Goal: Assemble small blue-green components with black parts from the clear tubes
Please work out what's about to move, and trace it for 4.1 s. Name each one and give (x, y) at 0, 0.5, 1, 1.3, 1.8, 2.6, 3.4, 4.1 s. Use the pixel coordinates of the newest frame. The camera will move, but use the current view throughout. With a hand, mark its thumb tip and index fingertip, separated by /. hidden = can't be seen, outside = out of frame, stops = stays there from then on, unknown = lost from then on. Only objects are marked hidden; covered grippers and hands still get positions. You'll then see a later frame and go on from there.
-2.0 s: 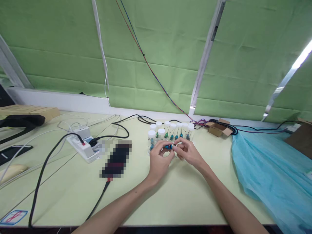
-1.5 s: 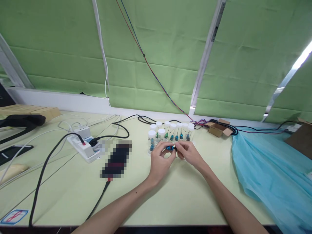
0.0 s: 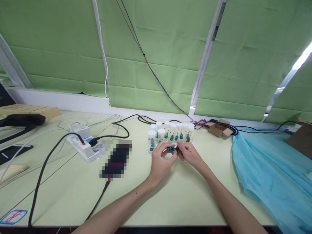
right hand: (177, 140)/(184, 159) (174, 145)/(177, 151) (177, 140)/(183, 158) (174, 145)/(176, 149) (175, 143)/(179, 154) (174, 145)/(176, 153) (173, 147)/(175, 147) (176, 142)/(181, 155)

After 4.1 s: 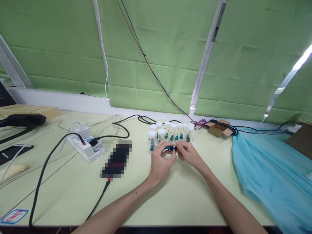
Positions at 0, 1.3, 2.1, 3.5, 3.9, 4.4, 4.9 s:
left hand: (175, 151)/(176, 146) (174, 151)/(175, 146) (174, 149)/(174, 145) (175, 151)/(176, 146) (174, 148)/(176, 145) (168, 142)/(172, 143) (169, 143)/(172, 143)
right hand: (176, 142)/(181, 155) (173, 147)/(175, 148) (173, 147)/(174, 147) (175, 144)/(177, 153) (176, 143)/(178, 152) (174, 145)/(177, 152) (175, 142)/(177, 157)

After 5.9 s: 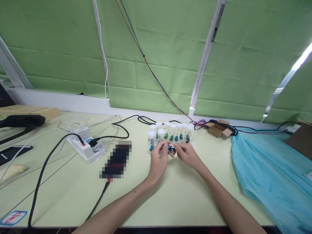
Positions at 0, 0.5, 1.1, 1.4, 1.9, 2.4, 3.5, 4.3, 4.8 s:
right hand: (174, 144)/(175, 157) (175, 142)/(177, 156) (173, 148)/(174, 147) (173, 145)/(176, 152) (174, 145)/(173, 146) (174, 144)/(176, 152) (174, 145)/(175, 152) (172, 149)/(173, 146) (173, 146)/(175, 152)

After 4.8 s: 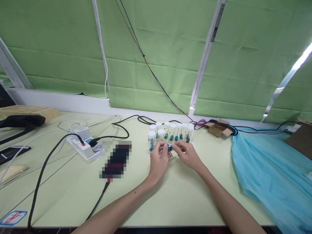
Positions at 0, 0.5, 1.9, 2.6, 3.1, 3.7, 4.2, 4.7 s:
right hand: (173, 146)/(175, 152) (174, 145)/(174, 149) (172, 149)/(172, 146) (175, 143)/(178, 155) (172, 149)/(171, 146) (174, 145)/(178, 157) (173, 148)/(172, 147) (174, 146)/(175, 153)

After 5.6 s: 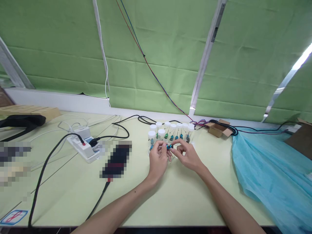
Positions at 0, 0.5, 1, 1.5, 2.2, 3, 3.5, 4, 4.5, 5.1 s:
blue-green component with thin stem: (169, 148) (171, 149) (172, 149) (170, 149) (170, 148) (172, 149) (170, 149) (171, 149) (174, 144) (179, 140)
left hand: (167, 143)/(168, 147) (170, 144)/(169, 148) (171, 144)/(170, 148) (170, 144)/(170, 148) (169, 144)/(169, 148) (170, 144)/(170, 148) (170, 144)/(170, 148) (170, 144)/(170, 150) (179, 150)/(172, 139) (179, 151)/(178, 148)
right hand: (172, 149)/(172, 147) (174, 145)/(177, 156) (175, 145)/(176, 153) (173, 147)/(175, 153) (172, 150)/(173, 148) (174, 146)/(176, 153) (173, 148)/(174, 152) (173, 147)/(176, 154) (178, 141)/(182, 151) (184, 135)/(182, 149)

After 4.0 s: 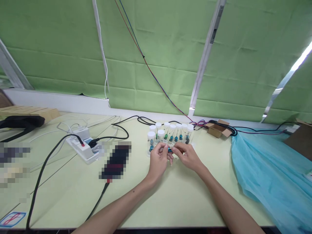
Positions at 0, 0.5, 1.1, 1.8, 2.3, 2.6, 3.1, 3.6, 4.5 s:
blue-green component with thin stem: (170, 150) (174, 145) (179, 140) (172, 145) (171, 145) (171, 145) (171, 145) (176, 150) (179, 153)
left hand: (170, 145)/(170, 150) (178, 150)/(172, 140) (178, 151)/(178, 149) (174, 147)/(173, 146) (174, 147)/(173, 147) (174, 146)/(172, 145) (174, 146)/(174, 147) (178, 152)/(178, 150) (181, 156)/(183, 154)
right hand: (173, 148)/(175, 155) (177, 141)/(181, 152) (184, 135)/(182, 150) (175, 142)/(180, 158) (196, 133)/(197, 132) (194, 136)/(203, 129) (195, 137)/(201, 131) (182, 140)/(187, 132) (181, 139)/(178, 136)

